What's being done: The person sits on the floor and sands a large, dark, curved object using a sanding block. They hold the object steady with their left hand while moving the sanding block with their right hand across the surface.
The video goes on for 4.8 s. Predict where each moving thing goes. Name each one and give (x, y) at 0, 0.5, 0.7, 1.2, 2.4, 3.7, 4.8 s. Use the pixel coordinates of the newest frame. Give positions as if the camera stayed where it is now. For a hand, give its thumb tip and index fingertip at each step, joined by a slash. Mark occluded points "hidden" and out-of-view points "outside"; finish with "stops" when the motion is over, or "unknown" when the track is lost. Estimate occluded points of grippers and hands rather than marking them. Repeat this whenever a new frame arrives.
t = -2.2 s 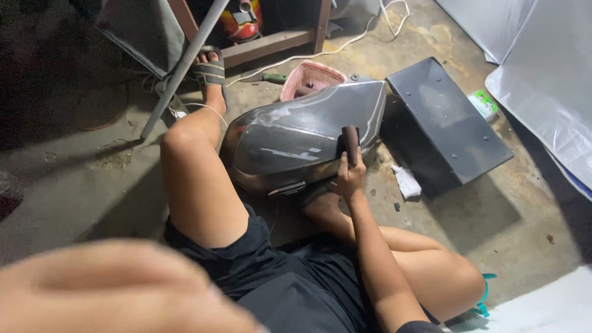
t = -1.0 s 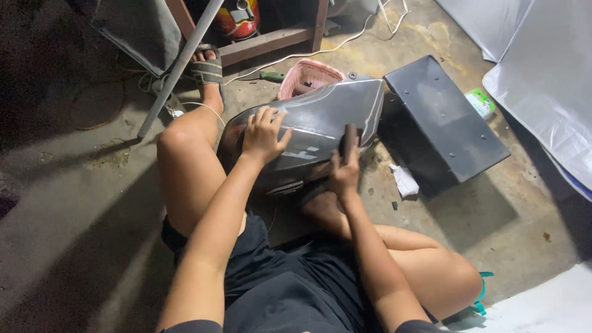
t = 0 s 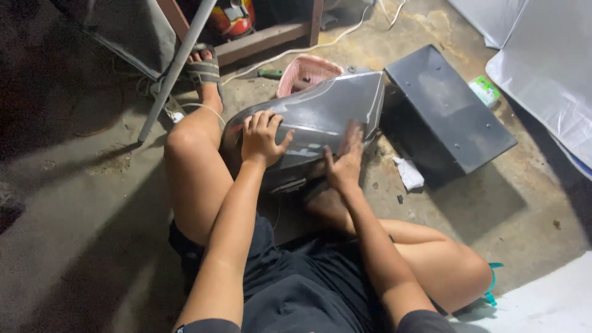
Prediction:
curled brown sandpaper sheet: (353, 136) (352, 137) (359, 124) (373, 134) (359, 128) (356, 132) (363, 128)
right hand: (315, 153)/(345, 129) (302, 168)/(336, 144) (319, 151)/(346, 132) (356, 149)/(362, 133) (341, 153)/(342, 140) (340, 159)/(343, 144) (347, 154)/(349, 138)

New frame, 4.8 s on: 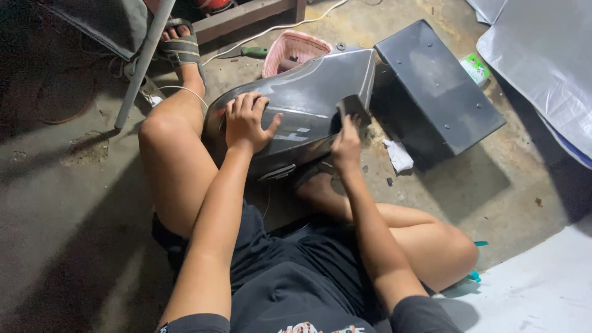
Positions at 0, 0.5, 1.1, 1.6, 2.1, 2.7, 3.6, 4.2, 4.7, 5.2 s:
curled brown sandpaper sheet: (354, 110) (319, 128) (337, 122) (328, 127) (368, 111) (365, 116) (357, 114) (325, 129) (351, 120) (335, 121)
right hand: (338, 138)/(339, 122) (315, 154)/(318, 134) (327, 145)/(329, 127) (321, 152)/(322, 138) (357, 131)/(356, 120) (371, 127)/(372, 120) (346, 141)/(346, 132) (325, 158)/(323, 153) (331, 145)/(331, 144) (321, 144)/(322, 149)

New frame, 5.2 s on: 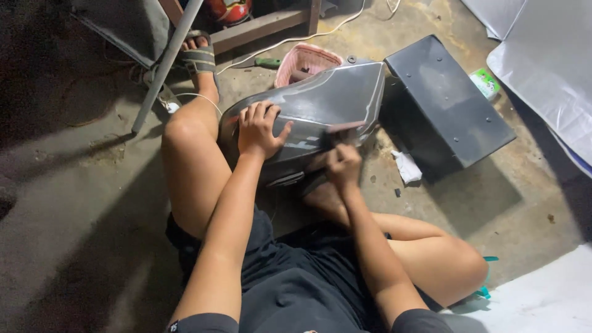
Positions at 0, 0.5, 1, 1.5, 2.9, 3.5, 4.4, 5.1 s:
curled brown sandpaper sheet: (345, 130) (335, 143) (360, 131) (343, 140) (362, 132) (371, 127) (360, 135) (362, 133)
right hand: (331, 152)/(332, 157) (328, 163)/(326, 156) (339, 155)/(340, 147) (331, 162)/(331, 157) (347, 149)/(341, 143) (359, 141)/(355, 143) (354, 147)/(351, 153) (353, 149)/(350, 153)

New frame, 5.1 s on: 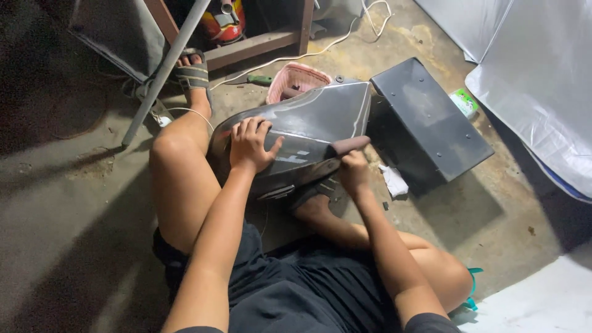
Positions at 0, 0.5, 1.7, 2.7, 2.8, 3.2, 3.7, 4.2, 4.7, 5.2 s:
curled brown sandpaper sheet: (350, 145) (346, 147) (347, 145) (329, 153) (338, 147) (351, 136) (329, 153) (347, 150) (319, 163) (347, 146)
right hand: (341, 161)/(339, 164) (337, 163)/(336, 168) (337, 163)/(337, 167) (327, 165)/(323, 168) (330, 163)/(328, 165) (336, 158)/(335, 160) (321, 168)/(319, 171) (331, 171)/(328, 154) (311, 179)/(306, 158) (322, 166)/(324, 150)

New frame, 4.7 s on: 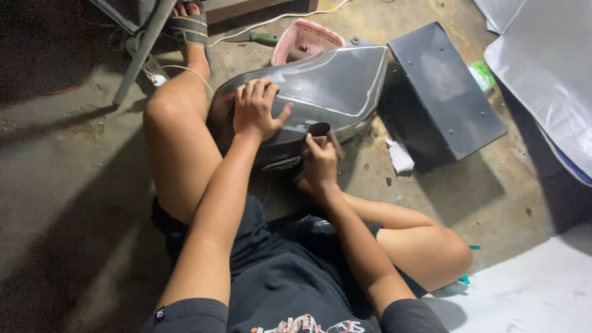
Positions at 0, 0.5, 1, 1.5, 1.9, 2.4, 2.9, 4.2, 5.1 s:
curled brown sandpaper sheet: (325, 136) (356, 120) (321, 135) (342, 130) (350, 126) (349, 127) (327, 133) (328, 134) (297, 149)
right hand: (315, 153)/(311, 130) (328, 139)/(331, 123) (310, 149)/(306, 138) (323, 144)/(320, 131) (330, 143)/(327, 124) (330, 146)/(329, 125) (319, 150)/(314, 131) (317, 147)/(315, 129) (292, 166)/(280, 145)

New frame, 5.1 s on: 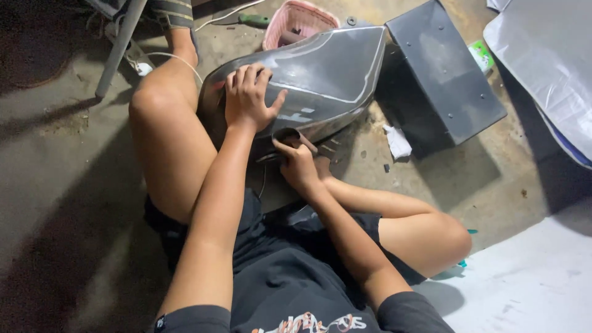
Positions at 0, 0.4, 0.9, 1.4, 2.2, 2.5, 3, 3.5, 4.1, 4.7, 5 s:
curled brown sandpaper sheet: (293, 140) (395, 108) (352, 128) (350, 122) (357, 111) (358, 112) (339, 116) (359, 108) (370, 107) (352, 113) (343, 119)
right hand: (289, 158)/(276, 137) (391, 126)/(389, 105) (356, 126)/(356, 117) (341, 128)/(340, 114) (339, 114)/(350, 106) (338, 113)/(356, 106) (325, 111)/(343, 109) (338, 104)/(356, 109) (348, 105)/(359, 121) (335, 110)/(348, 125) (326, 116)/(339, 130)

